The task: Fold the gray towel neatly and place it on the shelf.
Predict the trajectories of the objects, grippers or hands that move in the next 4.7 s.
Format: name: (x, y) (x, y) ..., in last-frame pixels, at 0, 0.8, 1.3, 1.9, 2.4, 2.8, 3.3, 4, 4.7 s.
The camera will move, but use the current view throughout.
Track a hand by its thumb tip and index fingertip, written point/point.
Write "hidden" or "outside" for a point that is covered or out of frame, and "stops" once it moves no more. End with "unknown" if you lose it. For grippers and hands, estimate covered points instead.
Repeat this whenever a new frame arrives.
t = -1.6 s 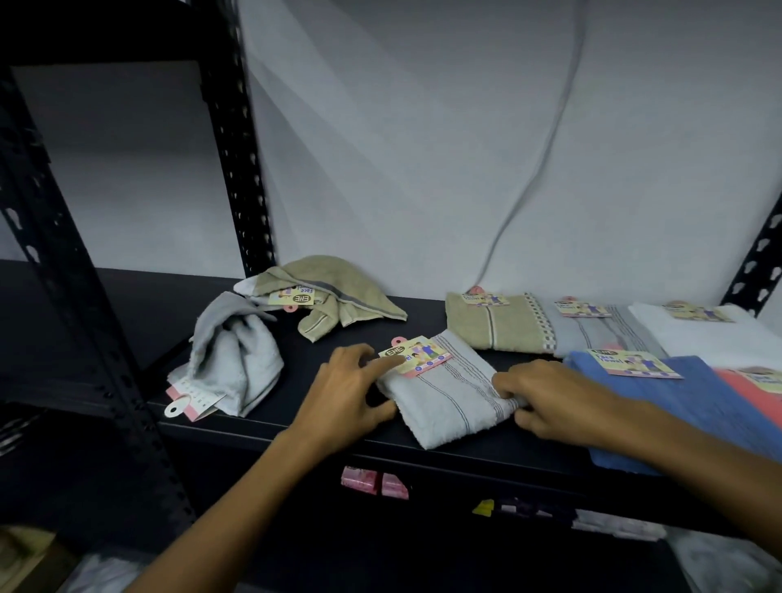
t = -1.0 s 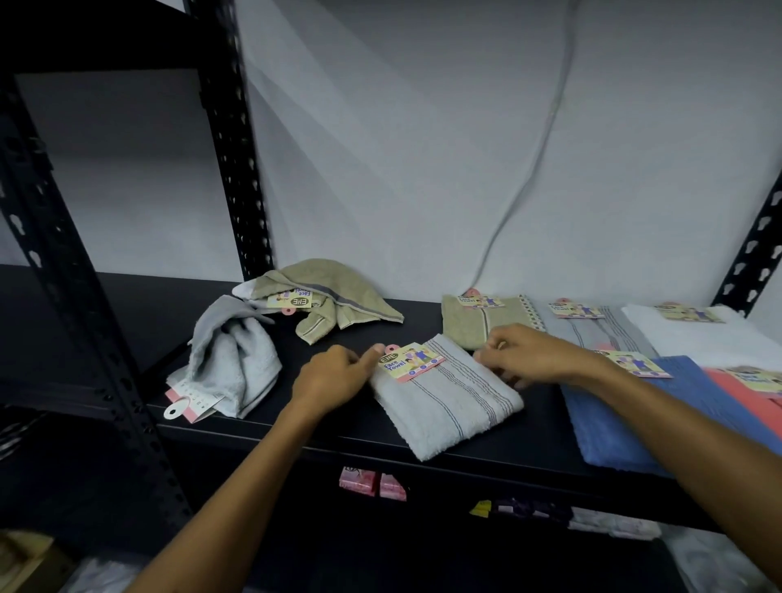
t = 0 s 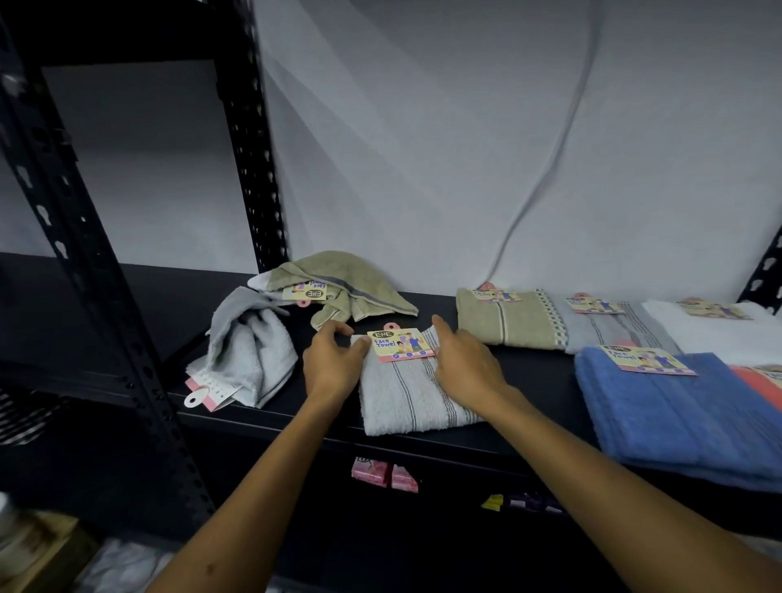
gray striped face towel: (413, 383) (410, 376) (415, 387) (476, 525) (526, 584) (677, 365) (660, 282) (633, 306) (625, 306)
left hand: (366, 337)/(355, 336) (404, 384)/(376, 348) (397, 379)/(371, 348) (432, 465)/(407, 400) (451, 485)/(440, 419) (560, 351)/(546, 294) (604, 297)/(589, 269) (607, 318)/(575, 291) (601, 317)/(573, 291)
right hand: (440, 358)/(436, 312) (416, 376)/(431, 338) (446, 368)/(455, 351) (485, 440)/(495, 396) (519, 502)/(516, 409) (624, 349)/(624, 279) (654, 294)/(642, 278) (613, 313)/(623, 291) (612, 313)/(623, 291)

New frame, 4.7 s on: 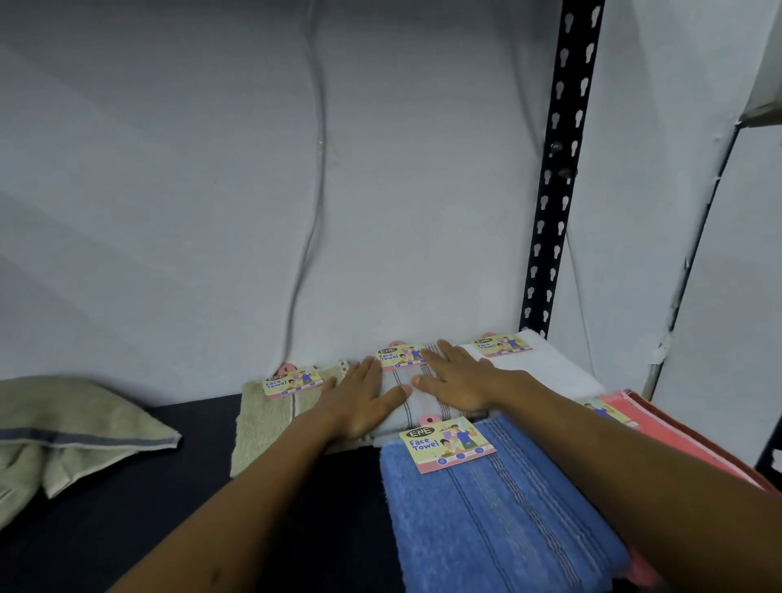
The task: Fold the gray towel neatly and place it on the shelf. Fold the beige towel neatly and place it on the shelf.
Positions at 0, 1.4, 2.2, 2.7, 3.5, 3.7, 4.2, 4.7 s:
gray striped face towel: (407, 389) hidden (395, 415) stops
beige face towel with checkered border: (61, 434) (64, 431) (117, 496) (130, 517) (109, 424) (139, 414) (79, 425) (64, 455)
left hand: (403, 386)/(376, 356) outside outside outside outside outside outside outside
right hand: (414, 377)/(423, 346) outside (44, 585)/(32, 500) (88, 569)/(40, 535) outside outside/(0, 126) (42, 124)/outside (0, 253)/outside

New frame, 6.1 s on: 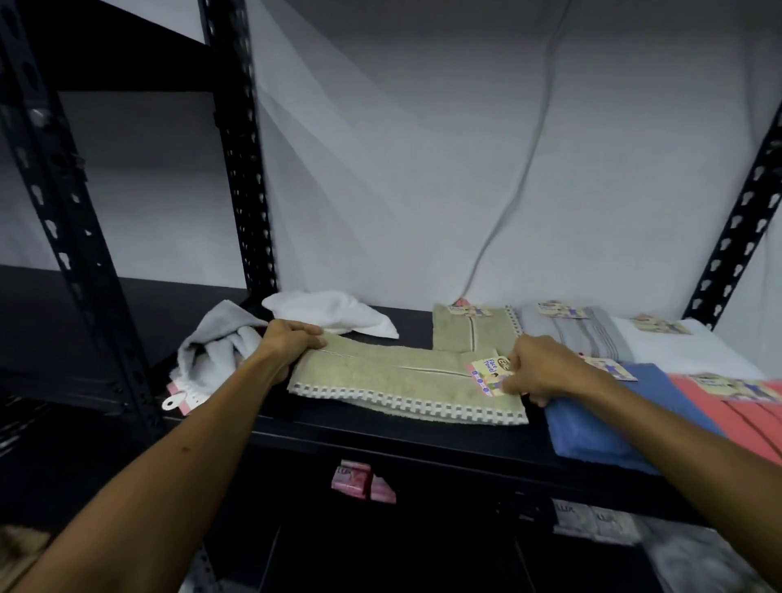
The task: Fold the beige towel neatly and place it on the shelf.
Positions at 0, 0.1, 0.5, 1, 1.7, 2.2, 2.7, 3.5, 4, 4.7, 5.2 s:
beige face towel with checkered border: (409, 380) (407, 382) (395, 382) (392, 388) (407, 386) (401, 384) (408, 384) (401, 387) (400, 385) (393, 386) (392, 385)
left hand: (324, 346)/(321, 338) (322, 350)/(319, 338) (324, 361)/(324, 321) (298, 399)/(315, 373) (341, 395)/(341, 392) (331, 391)/(329, 393) (318, 398)/(323, 392) (296, 386)/(297, 389) (293, 374)/(288, 392) (313, 357)/(319, 350) (340, 382)/(327, 355)
right hand: (507, 386)/(515, 377) (504, 379)/(518, 370) (401, 389)/(388, 366) (395, 396)/(384, 367) (414, 409)/(399, 391) (482, 405)/(423, 384) (528, 406)/(509, 410) (517, 418)/(526, 421) (373, 417)/(361, 397) (402, 362)/(401, 353) (399, 393)/(406, 359)

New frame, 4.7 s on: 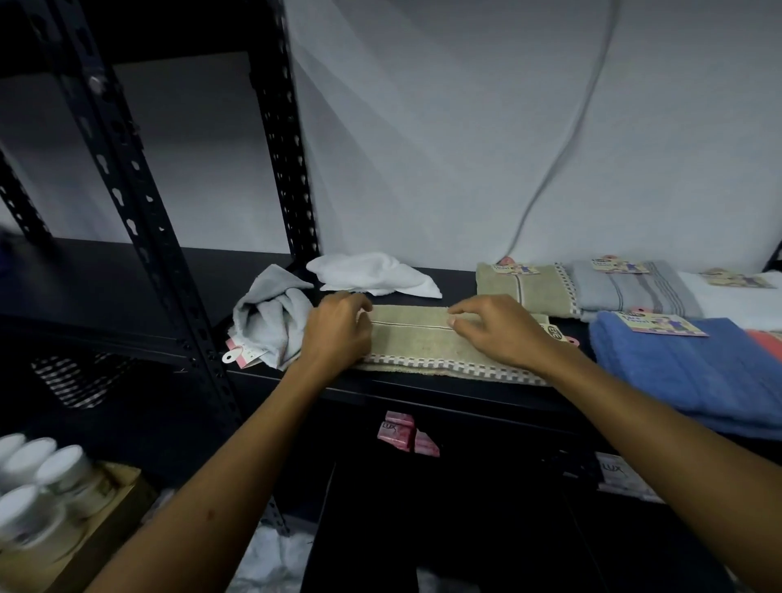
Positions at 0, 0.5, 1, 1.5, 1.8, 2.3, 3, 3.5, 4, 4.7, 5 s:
beige face towel with checkered border: (440, 342) (438, 343) (459, 343) (452, 347) (448, 346) (428, 383) (486, 419) (498, 419) (518, 320) (495, 320) (493, 333)
left hand: (361, 315)/(366, 308) (387, 339)/(372, 314) (433, 323)/(423, 311) (437, 347)/(428, 310) (436, 341)/(419, 311) (400, 346)/(396, 346) (449, 426)/(457, 406) (460, 385)/(464, 366) (461, 276)/(461, 244) (451, 285)/(447, 271) (445, 287)/(451, 264)
right hand: (449, 319)/(447, 310) (445, 350)/(451, 317) (497, 322)/(488, 315) (480, 350)/(490, 318) (489, 341)/(489, 316) (455, 398)/(483, 366) (533, 432)/(537, 398) (552, 386)/(547, 371) (581, 265)/(580, 238) (544, 290)/(547, 276) (545, 281)/(537, 258)

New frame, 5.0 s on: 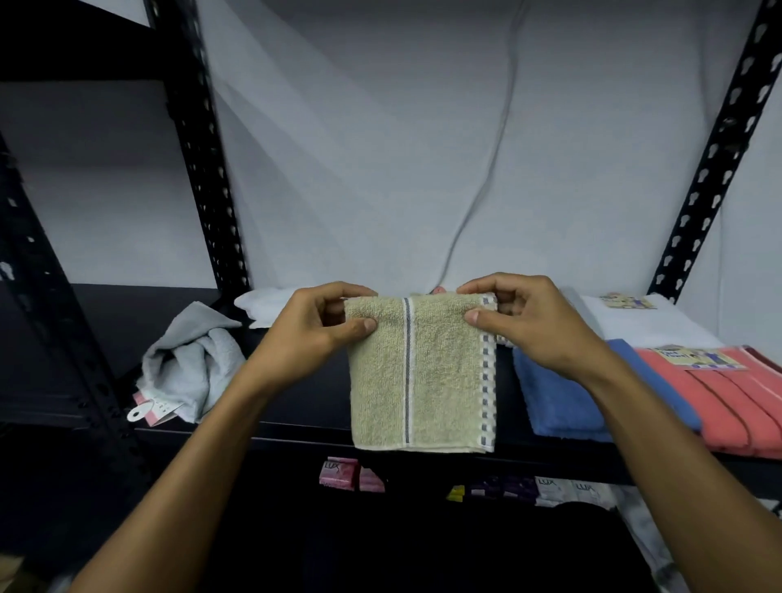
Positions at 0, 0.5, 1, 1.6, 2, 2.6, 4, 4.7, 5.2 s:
beige face towel with checkered border: (420, 370) (373, 290) (366, 363) (384, 382) (383, 371) (378, 368) (382, 367) (369, 381) (365, 374)
left hand: (371, 326)/(377, 303) (335, 261)/(337, 247) (318, 396)/(328, 375) (324, 411)/(346, 375) (332, 390)/(331, 384) (323, 401)/(325, 386) (367, 377)/(364, 343) (365, 371)/(354, 376) (369, 385)/(352, 393)
right hand: (465, 317)/(456, 295) (407, 255)/(403, 236) (420, 386)/(407, 370) (407, 397)/(405, 388) (417, 408)/(410, 398) (405, 407)/(409, 378) (378, 382)/(402, 343) (442, 388)/(401, 385) (426, 399)/(401, 376)

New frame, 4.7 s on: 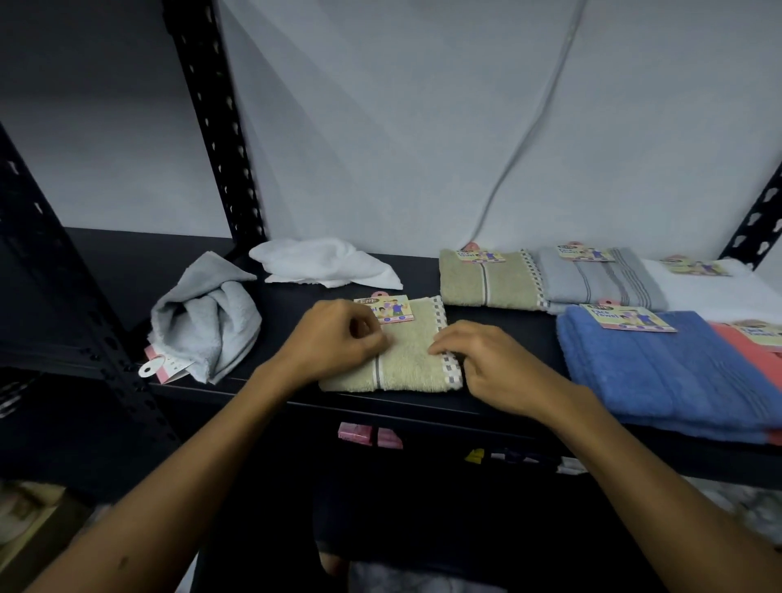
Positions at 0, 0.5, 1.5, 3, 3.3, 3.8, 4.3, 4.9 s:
left hand: (390, 335)/(377, 340) (395, 354)/(376, 360) (352, 366)/(349, 354) (341, 367)/(350, 352) (348, 351)/(346, 360) (340, 368)/(345, 349) (352, 371)/(352, 360) (369, 323)/(370, 322)
right hand: (476, 358)/(429, 352) (457, 369)/(429, 342) (461, 356)/(439, 355) (465, 373)/(437, 360) (441, 388)/(430, 355) (446, 372)/(421, 350) (472, 370)/(449, 368) (445, 298)/(432, 282)

